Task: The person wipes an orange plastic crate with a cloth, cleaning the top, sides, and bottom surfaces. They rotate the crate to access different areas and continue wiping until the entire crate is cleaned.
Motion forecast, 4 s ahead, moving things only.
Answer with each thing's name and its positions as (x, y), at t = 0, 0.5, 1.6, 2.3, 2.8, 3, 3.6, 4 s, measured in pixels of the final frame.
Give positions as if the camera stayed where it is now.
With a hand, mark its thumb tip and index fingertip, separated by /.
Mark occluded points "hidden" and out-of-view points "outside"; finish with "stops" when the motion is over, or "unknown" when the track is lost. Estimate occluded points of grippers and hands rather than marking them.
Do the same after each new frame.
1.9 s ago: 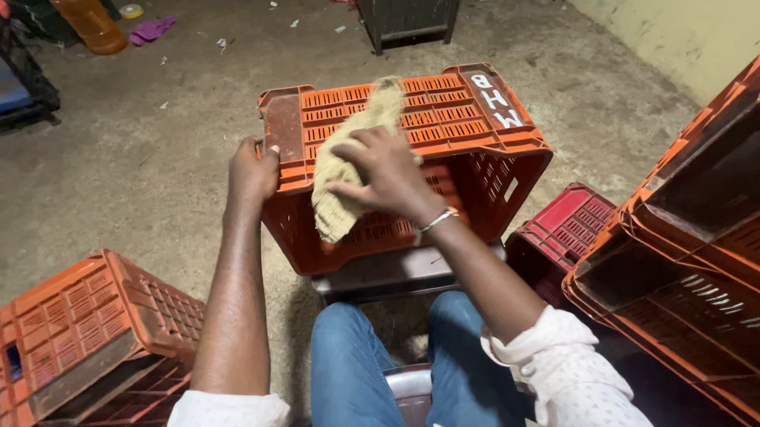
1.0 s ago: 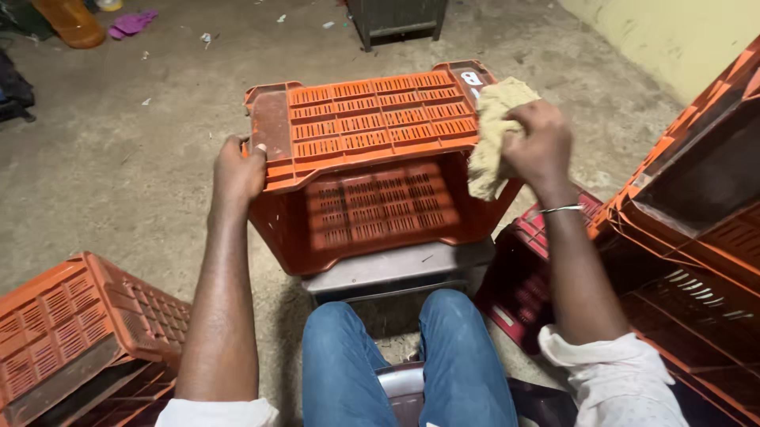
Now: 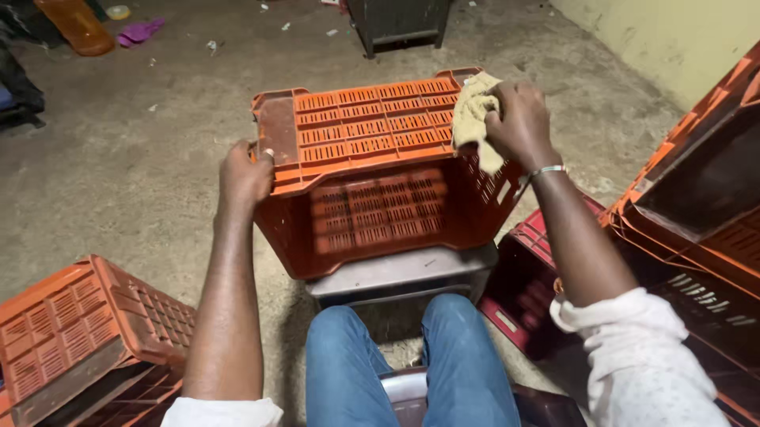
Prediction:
beige cloth: (477, 116) (459, 89) (450, 93) (299, 115) (277, 151) (318, 154) (427, 116) (295, 119)
left hand: (268, 153)/(253, 142) (268, 152)/(256, 147) (262, 150)/(254, 145) (250, 153)/(243, 131) (222, 127)/(210, 109) (246, 129)/(246, 129) (278, 154)/(259, 138) (274, 155)/(257, 137)
right hand: (492, 113)/(494, 95) (472, 93)/(466, 74) (456, 81)/(452, 69) (279, 114)/(293, 85) (270, 174)/(255, 151) (332, 174)/(318, 157) (415, 138)/(424, 111) (307, 129)/(293, 113)

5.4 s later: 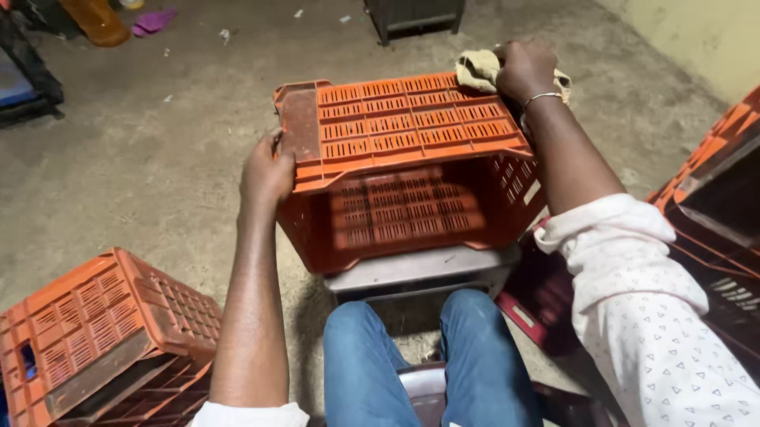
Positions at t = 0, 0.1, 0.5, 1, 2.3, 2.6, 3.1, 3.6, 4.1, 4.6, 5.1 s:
orange plastic crate with white lettering: (413, 166) (413, 166) (417, 165) (419, 160) (420, 158) (415, 162) (412, 166) (418, 165) (415, 166) (440, 203) (435, 257)
beige cloth: (489, 71) (488, 70) (510, 70) (377, 62) (347, 142) (504, 111) (609, 137) (553, 213) (547, 208) (641, 293) (642, 324)
left hand: (289, 144)/(277, 128) (287, 148)/(276, 127) (290, 149)/(275, 127) (288, 151)/(277, 130) (289, 137)/(271, 131) (289, 148)/(280, 144) (282, 147)/(281, 154) (288, 147)/(281, 147) (287, 153)/(286, 155) (292, 241)/(284, 214) (292, 323)/(270, 288)
right hand: (505, 68)/(494, 52) (502, 73)/(498, 62) (509, 76)/(523, 74) (378, 68)/(384, 64) (356, 170)/(359, 146) (509, 129)/(509, 105) (592, 152)/(614, 136) (537, 204)/(545, 203) (539, 208)/(544, 200) (617, 287)/(617, 272) (617, 308)/(615, 303)

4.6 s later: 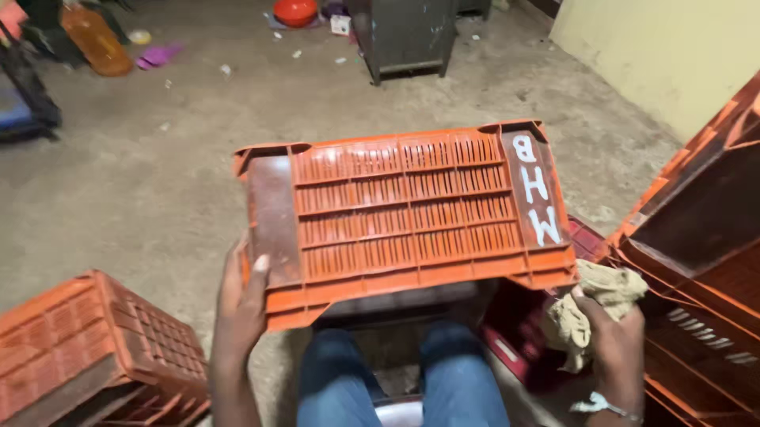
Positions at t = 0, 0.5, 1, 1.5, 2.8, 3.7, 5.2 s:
orange plastic crate with white lettering: (404, 221) (400, 273) (390, 230) (377, 204) (383, 201) (399, 199) (390, 200)
beige cloth: (591, 306) (593, 335) (539, 305) (495, 288) (531, 222) (477, 294) (462, 297)
left hand: (259, 256)/(253, 230) (258, 338)/(238, 303) (263, 304)/(246, 289) (262, 267)/(271, 270) (259, 212)/(256, 198) (306, 161)/(299, 158) (311, 209)/(308, 196)
right hand: (570, 300)/(570, 286) (570, 320)/(570, 316) (526, 292)/(531, 278) (489, 271)/(492, 260) (510, 204)/(514, 199) (463, 266)/(472, 262) (444, 274)/(463, 272)

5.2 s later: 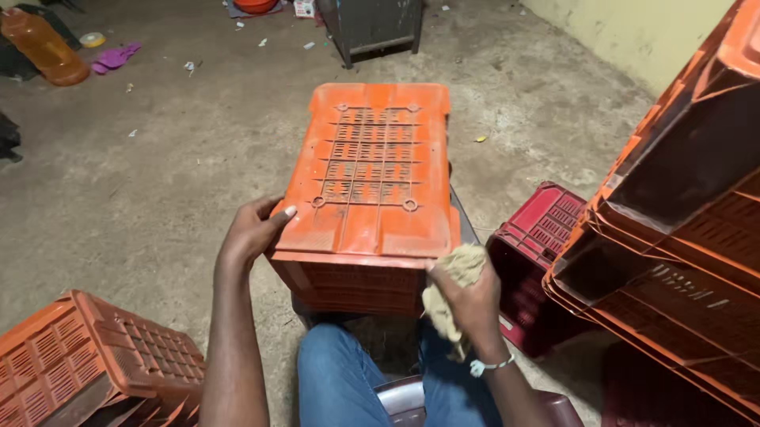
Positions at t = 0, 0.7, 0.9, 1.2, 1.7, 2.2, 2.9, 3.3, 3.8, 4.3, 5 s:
orange plastic crate with white lettering: (373, 196) (375, 201) (367, 209) (365, 206) (367, 206) (352, 223) (352, 161) (364, 189) (362, 184) (371, 182) (370, 180)
beige cloth: (451, 287) (356, 341) (424, 299) (509, 176) (496, 202) (510, 199) (469, 123) (468, 115) (441, 106) (280, 122) (237, 111)
left hand: (294, 211)/(291, 198) (258, 162)/(257, 151) (255, 206)/(226, 191) (330, 316)/(294, 300) (330, 316)/(303, 304) (188, 225)/(214, 250) (206, 138)/(217, 169) (229, 146)/(230, 162) (262, 138)/(256, 133) (263, 141)/(242, 121) (255, 147)/(200, 102)
right hand: (432, 266)/(451, 262) (333, 345)/(347, 310) (412, 282)/(429, 266) (505, 164)/(515, 153) (487, 167)/(488, 157) (501, 151)/(502, 150) (456, 136)/(474, 113) (460, 131)/(472, 118) (447, 122)/(451, 89) (292, 142)/(288, 101) (246, 137)/(230, 108)

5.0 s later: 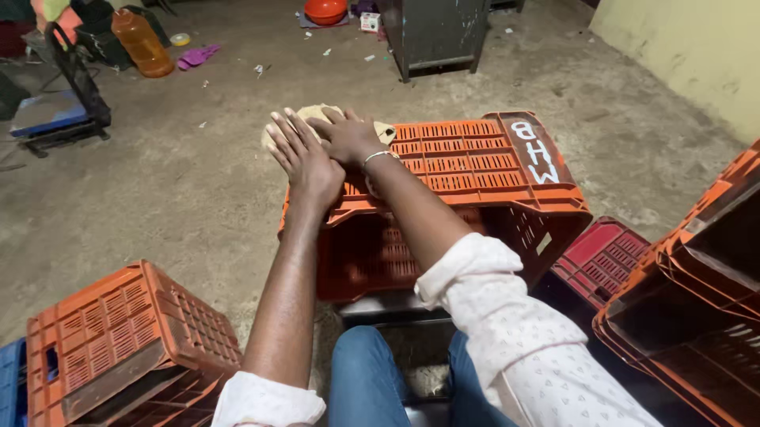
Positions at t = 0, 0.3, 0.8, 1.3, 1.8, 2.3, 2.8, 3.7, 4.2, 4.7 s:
beige cloth: (313, 122) (308, 123) (339, 126) (310, 125) (335, 134) (321, 147) (326, 150) (360, 185) (356, 190) (459, 157)
left hand: (328, 159)/(285, 113) (329, 159)/(287, 114) (316, 156)/(274, 123) (320, 158)/(279, 119) (311, 157)/(274, 122) (305, 137)/(269, 116) (288, 139)/(286, 138) (245, 144)/(245, 132) (322, 151)/(315, 151) (310, 146)/(315, 163)
right hand: (318, 147)/(307, 119) (316, 143)/(310, 128) (317, 132)/(321, 131) (325, 148)/(315, 119) (319, 134)/(322, 126) (314, 166)/(297, 151) (322, 171)/(307, 146) (385, 192)/(368, 178) (379, 214)/(360, 195) (454, 169)/(448, 152)

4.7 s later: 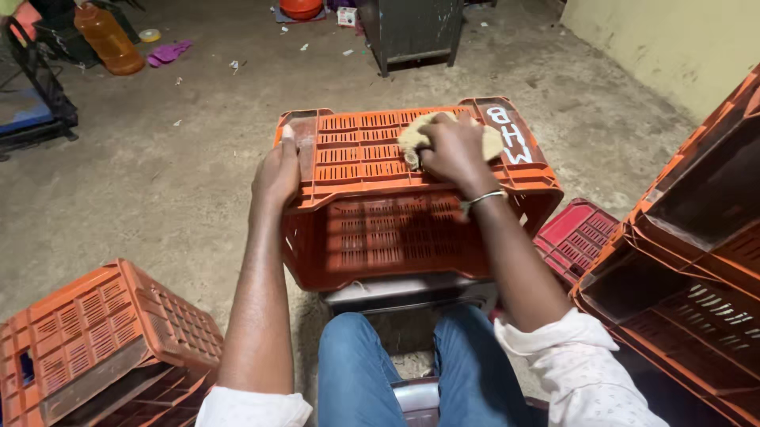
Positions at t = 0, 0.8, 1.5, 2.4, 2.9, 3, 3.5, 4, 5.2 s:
beige cloth: (433, 138) (430, 130) (374, 138) (360, 116) (438, 100) (428, 88) (366, 72) (313, 123) (389, 137)
left hand: (287, 129)/(293, 147) (322, 157)/(304, 153) (320, 158)/(303, 160) (319, 163)/(307, 155) (316, 161)/(303, 156) (317, 160)/(300, 149) (316, 160)/(306, 148) (318, 162)/(307, 153) (308, 145)/(290, 143)
right hand: (429, 150)/(423, 134) (434, 148)/(422, 118) (383, 167)/(376, 144) (356, 122)/(352, 113) (435, 98)/(436, 80) (426, 87)/(427, 74) (390, 34)/(387, 48) (334, 128)/(326, 113) (359, 155)/(359, 152)

